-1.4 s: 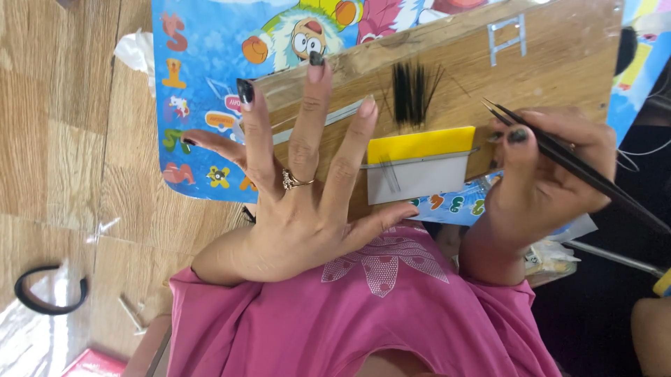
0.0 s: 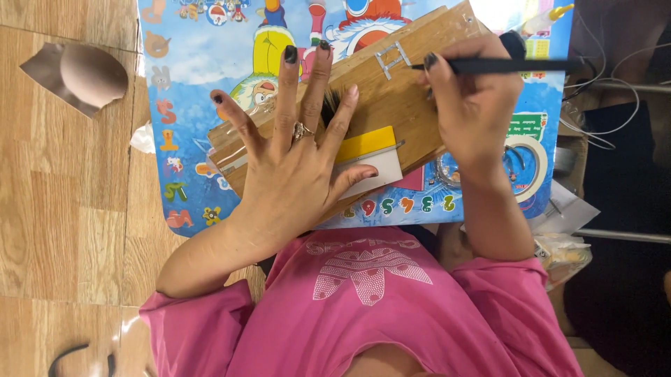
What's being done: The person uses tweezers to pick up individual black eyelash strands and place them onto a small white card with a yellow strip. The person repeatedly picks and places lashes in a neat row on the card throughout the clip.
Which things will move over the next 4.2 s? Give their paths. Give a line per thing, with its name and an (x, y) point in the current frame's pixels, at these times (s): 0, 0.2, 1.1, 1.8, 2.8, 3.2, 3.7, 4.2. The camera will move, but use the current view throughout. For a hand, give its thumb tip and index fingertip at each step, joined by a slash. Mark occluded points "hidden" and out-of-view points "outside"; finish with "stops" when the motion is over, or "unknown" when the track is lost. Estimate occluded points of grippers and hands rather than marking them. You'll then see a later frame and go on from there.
black tweezers: (497, 66) (489, 41) (551, 92) (510, 127) (475, 151) (463, 164) (449, 180) (445, 186)
single black eyelash strand: hidden hidden hidden hidden hidden (372, 162) (350, 171) (342, 163)
left hand: (384, 169)/(358, 88) (369, 145)/(360, 107) (339, 173)/(323, 136) (331, 175)/(309, 146) (350, 194)/(319, 158) (349, 191)/(322, 158) (350, 191)/(324, 165) (346, 173)/(315, 170)
right hand: (433, 58)/(440, 58) (427, 45)/(433, 49) (476, 105)/(481, 107) (462, 133)/(455, 139) (425, 152)/(425, 159) (412, 161)/(411, 166) (404, 170)/(409, 178) (389, 173)/(396, 187)

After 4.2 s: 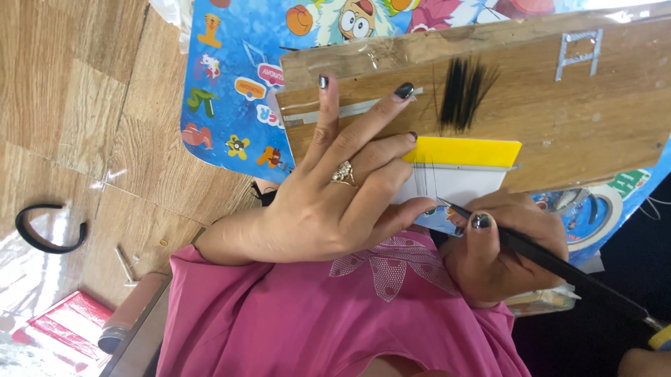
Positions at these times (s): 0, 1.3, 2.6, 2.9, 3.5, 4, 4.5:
black tweezers: (545, 260) (544, 253) (547, 239) (545, 239) (545, 237) (550, 241) (579, 256)
single black eyelash strand: (434, 180) (433, 177) (441, 168) (441, 168) hidden hidden hidden
left hand: (439, 199)/(400, 177) (442, 200)/(401, 177) (461, 230)/(410, 179) (461, 229)/(410, 178) (459, 228)/(431, 158) (467, 230)/(436, 148) (448, 240)/(444, 155)
right hand: (483, 213)/(471, 220) (485, 212)/(483, 214) (491, 205)/(481, 212) (489, 204)/(475, 212) (486, 201)/(477, 212) (498, 207)/(500, 211) (538, 214)/(543, 212)

